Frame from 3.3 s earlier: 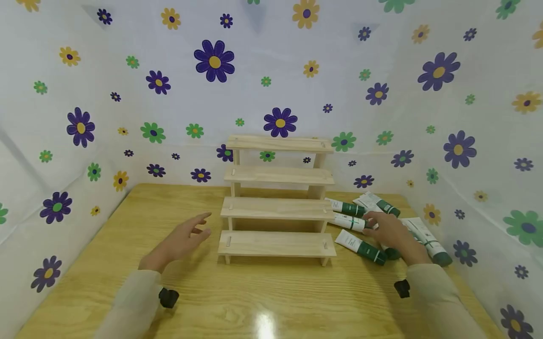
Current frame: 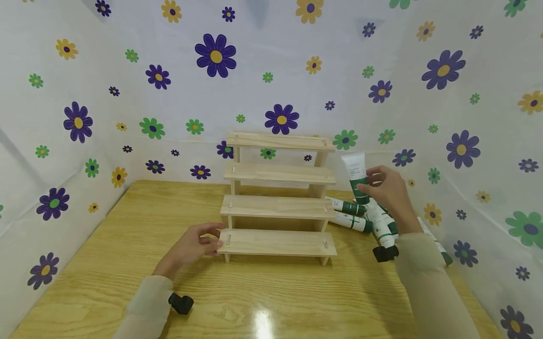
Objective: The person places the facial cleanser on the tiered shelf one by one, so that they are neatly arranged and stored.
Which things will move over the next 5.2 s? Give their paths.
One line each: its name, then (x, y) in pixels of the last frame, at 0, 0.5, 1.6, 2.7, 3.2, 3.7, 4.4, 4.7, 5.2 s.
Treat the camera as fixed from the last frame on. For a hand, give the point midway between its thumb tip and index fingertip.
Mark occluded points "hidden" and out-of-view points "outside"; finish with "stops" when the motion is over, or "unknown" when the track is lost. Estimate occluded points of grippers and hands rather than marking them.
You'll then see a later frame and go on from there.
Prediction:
short white and green cleanser tube: (357, 177) (352, 163) (337, 146) (308, 128) (295, 120) (284, 116) (269, 114) (264, 115) (258, 119)
right hand: (360, 179) (355, 164) (341, 149) (313, 132) (300, 125) (288, 120) (274, 117) (270, 120) (265, 121)

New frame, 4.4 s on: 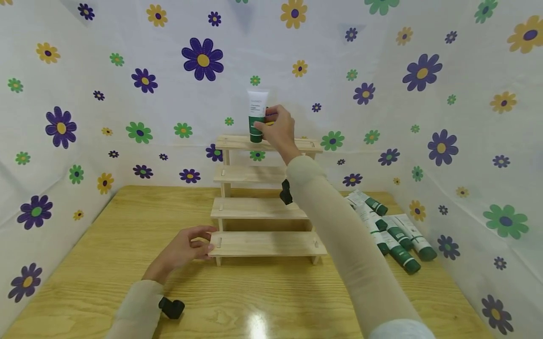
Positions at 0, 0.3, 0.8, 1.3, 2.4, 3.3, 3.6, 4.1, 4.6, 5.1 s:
short white and green cleanser tube: (257, 116) (252, 118) (247, 121) stops
right hand: (262, 119) (258, 122) (253, 123) (249, 123) (256, 124) (308, 135) (323, 144) (334, 171) (334, 196) (334, 207)

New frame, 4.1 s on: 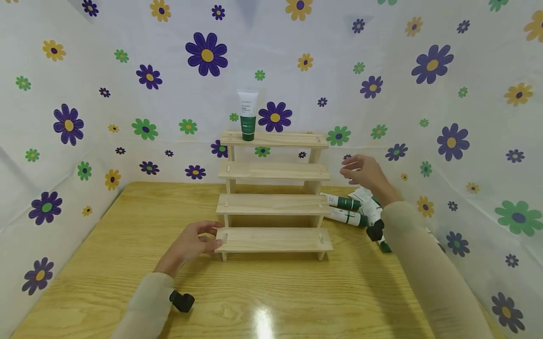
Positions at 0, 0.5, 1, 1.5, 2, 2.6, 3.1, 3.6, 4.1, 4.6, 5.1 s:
tall white cleanser tube with green cap: (346, 217) (346, 217) (346, 217) (342, 218) (343, 220) (343, 221) (345, 219) (346, 205) (350, 193) (354, 184) (355, 177)
right hand: (340, 167) (340, 193) (340, 203) (340, 209) (339, 213) (340, 216) (342, 215) (349, 205) (353, 195) (357, 186) (360, 178)

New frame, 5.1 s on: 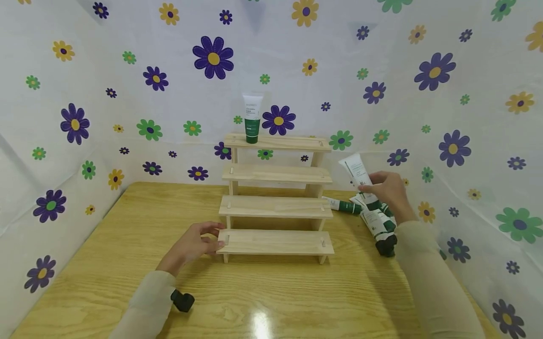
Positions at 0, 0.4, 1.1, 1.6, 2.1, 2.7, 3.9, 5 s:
tall white cleanser tube with green cap: (361, 180) (364, 173) (360, 160) (356, 150) (351, 141) (342, 133) (325, 120) (304, 114)
right hand: (362, 182) (364, 174) (360, 161) (356, 151) (351, 143) (343, 135) (326, 123) (306, 117)

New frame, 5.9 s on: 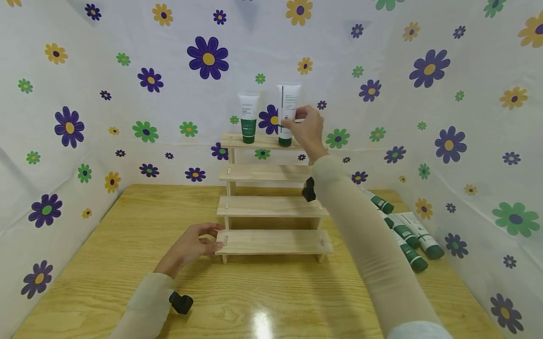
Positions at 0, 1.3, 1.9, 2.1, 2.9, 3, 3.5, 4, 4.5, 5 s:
right hand: (290, 117) (286, 117) (286, 117) (286, 118) (305, 120) (310, 123) (333, 138) (339, 161) (341, 180) (341, 195)

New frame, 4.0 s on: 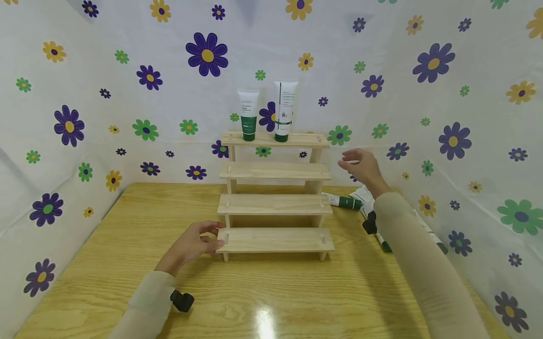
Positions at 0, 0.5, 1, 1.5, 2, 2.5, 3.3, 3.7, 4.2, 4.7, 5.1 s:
short white and green cleanser tube: (341, 202) (341, 202) (341, 202) (339, 200) (338, 203) (338, 203) (344, 185) (346, 176) (347, 169) (348, 161) (348, 156)
right hand: (340, 158) (343, 178) (342, 193) (341, 199) (340, 200) (340, 203) (345, 186) (348, 178) (349, 172) (349, 165) (349, 160)

